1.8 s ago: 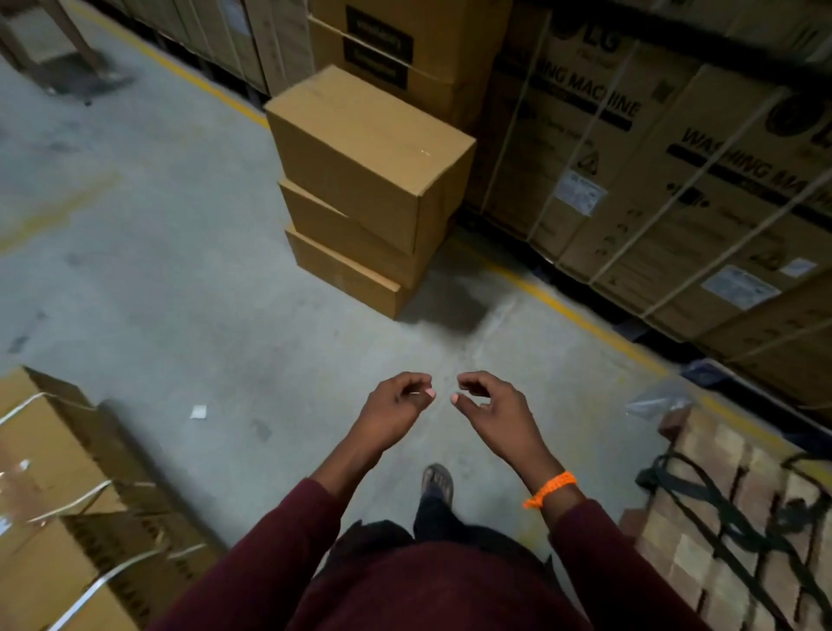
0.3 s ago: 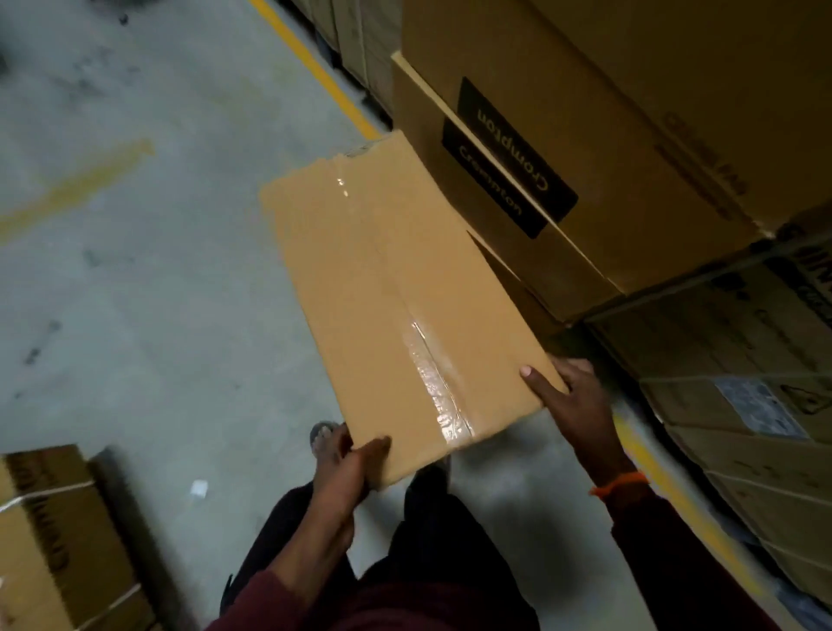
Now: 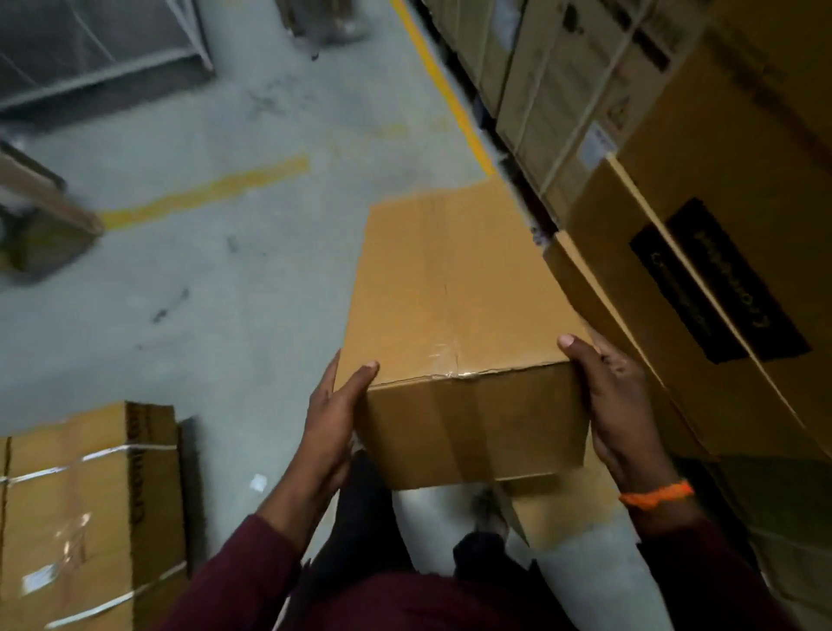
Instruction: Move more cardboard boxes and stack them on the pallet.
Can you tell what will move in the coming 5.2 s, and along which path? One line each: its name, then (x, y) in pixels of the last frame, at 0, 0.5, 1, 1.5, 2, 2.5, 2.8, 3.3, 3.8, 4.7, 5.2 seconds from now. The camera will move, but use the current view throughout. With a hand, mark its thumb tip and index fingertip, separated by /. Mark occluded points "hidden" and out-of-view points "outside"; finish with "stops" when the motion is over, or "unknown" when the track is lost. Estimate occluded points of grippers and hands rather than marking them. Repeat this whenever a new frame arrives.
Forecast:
plain taped cardboard box: (462, 332) outside outside outside outside outside outside outside outside outside outside
left hand: (372, 362)/(361, 340) outside outside outside outside outside outside outside outside outside outside
right hand: (561, 338)/(568, 315) (145, 136)/(146, 139) outside outside outside outside outside outside outside outside outside

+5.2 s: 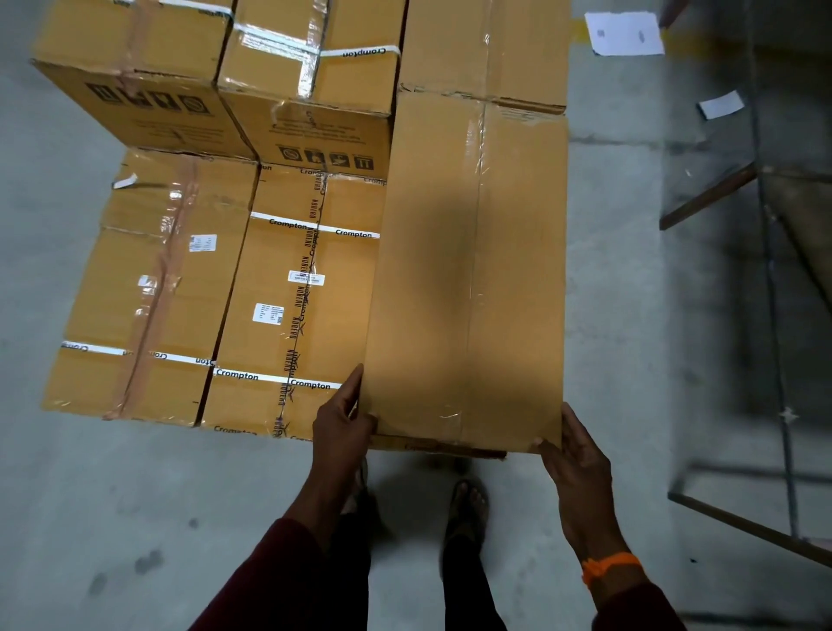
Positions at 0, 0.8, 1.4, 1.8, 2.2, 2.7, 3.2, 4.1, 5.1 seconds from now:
plain taped cardboard box: (468, 273) (468, 262) (492, 275) stops
left hand: (368, 419)/(358, 365) (408, 545)/(418, 513) outside outside outside outside outside outside unknown
right hand: (536, 441)/(559, 405) (491, 520)/(491, 494) outside outside outside outside outside outside unknown

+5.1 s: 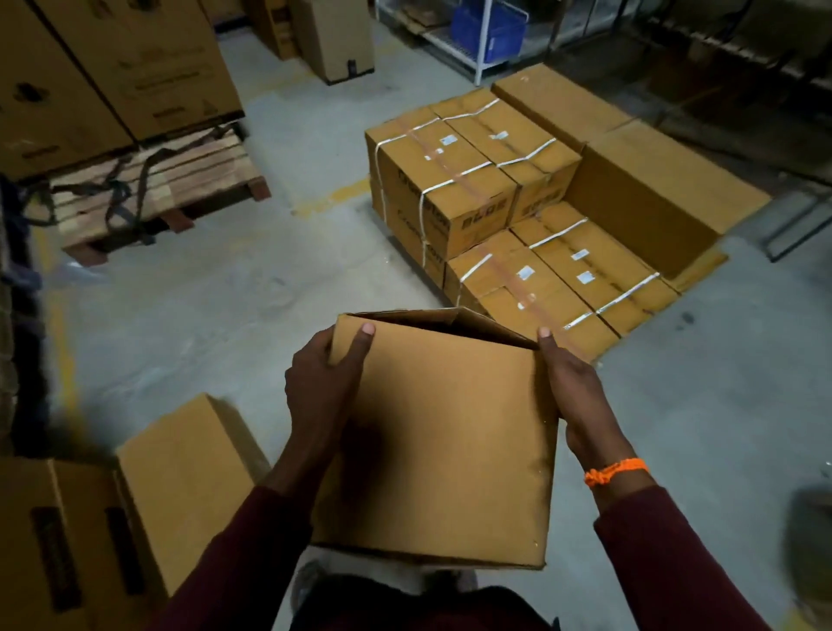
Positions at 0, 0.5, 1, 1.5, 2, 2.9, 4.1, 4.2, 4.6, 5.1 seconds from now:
plain cardboard box with loose flaps: (439, 436) (542, 346) (612, 249) (638, 228) (615, 233) (588, 234) (590, 232) (593, 230) (603, 232) (603, 232)
left hand: (363, 323)/(355, 331) (539, 205)/(532, 230) (613, 140)/(605, 150) (703, 175)/(678, 179) (714, 244)/(680, 249) (679, 267)/(654, 272) (678, 263)/(668, 257) (679, 261)/(675, 255) (711, 255)/(687, 263) (637, 365)/(625, 364)
right hand: (547, 325)/(526, 349) (669, 241)/(660, 268) (714, 142)/(717, 160) (749, 166)/(739, 160) (750, 218)/(734, 201) (728, 250)/(694, 244) (716, 251)/(708, 228) (722, 255)/(711, 228) (705, 278)/(687, 263) (626, 336)/(616, 334)

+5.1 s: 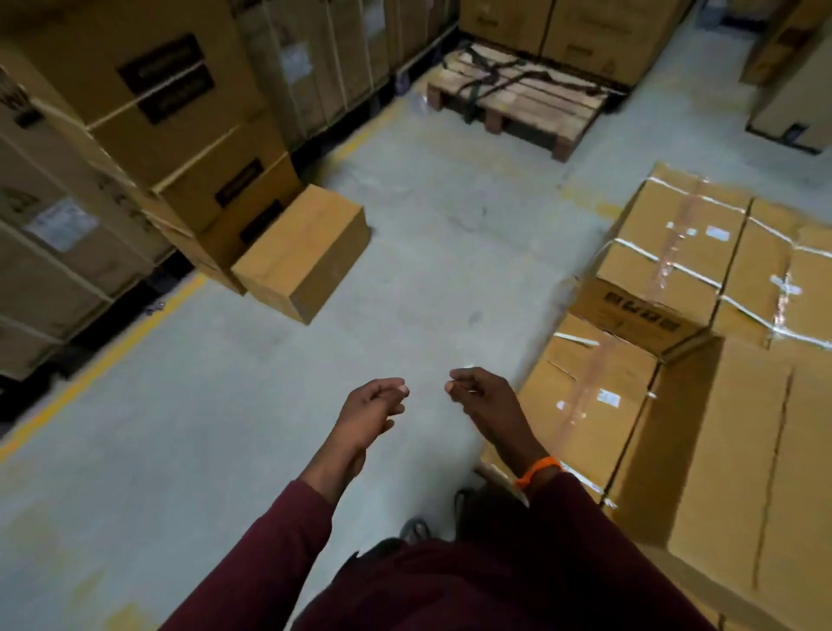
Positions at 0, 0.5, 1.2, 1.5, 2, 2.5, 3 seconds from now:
plain cross-taped cardboard box: (303, 251) (303, 251) (303, 251) (325, 261) (334, 263) (327, 288) (399, 325)
left hand: (404, 390)/(408, 386) (291, 253)/(296, 252) (234, 198)/(236, 201) (252, 237)/(248, 238) (250, 243)/(248, 246) (234, 176)/(242, 177) (275, 168)/(300, 162)
right hand: (447, 388)/(449, 382) (329, 244)/(329, 245) (270, 215)/(274, 220) (275, 260)/(286, 271) (292, 260)/(304, 266) (285, 235)/(293, 240) (313, 291)/(340, 303)

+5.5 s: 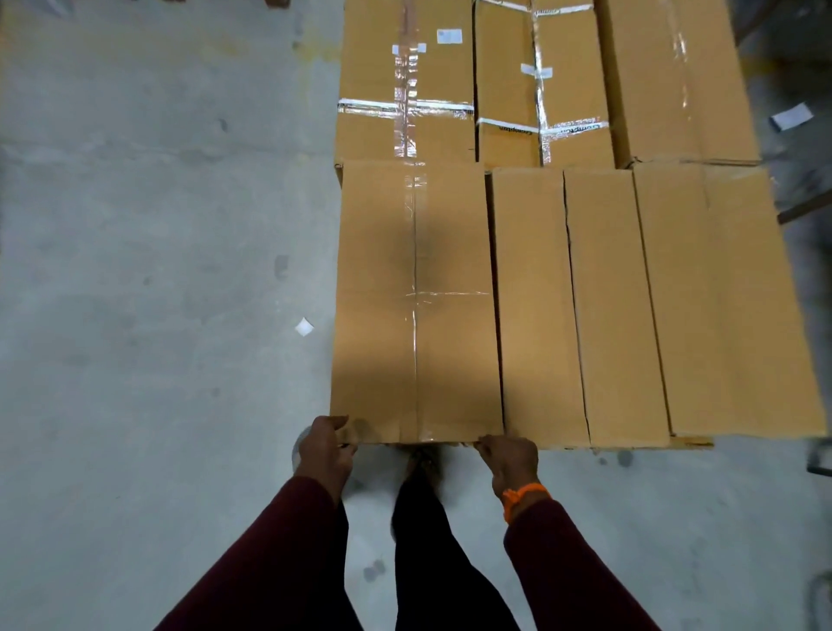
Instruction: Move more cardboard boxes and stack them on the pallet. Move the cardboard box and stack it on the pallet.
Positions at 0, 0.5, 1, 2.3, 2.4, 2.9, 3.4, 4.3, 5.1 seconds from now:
plain cross-taped cardboard box: hidden hidden (420, 305) (413, 279) stops

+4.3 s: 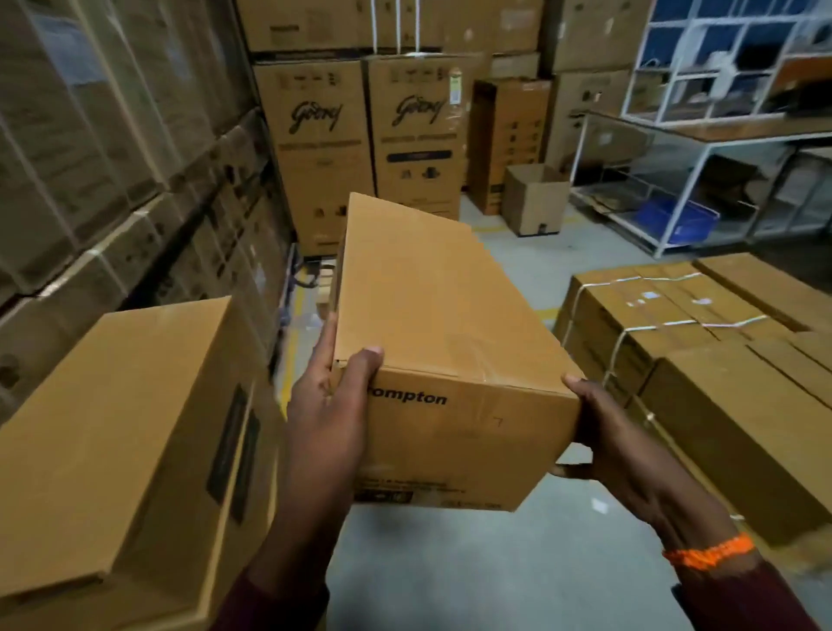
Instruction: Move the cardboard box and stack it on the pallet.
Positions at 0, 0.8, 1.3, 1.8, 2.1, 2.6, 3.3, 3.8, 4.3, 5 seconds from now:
Crompton cardboard box: (442, 358) outside outside outside outside outside outside (827, 372) (820, 381) (819, 381)
left hand: (369, 338)/(331, 300) outside/(816, 335) outside outside outside outside outside outside outside outside
right hand: (569, 372)/(543, 381) outside outside outside outside outside outside outside outside outside

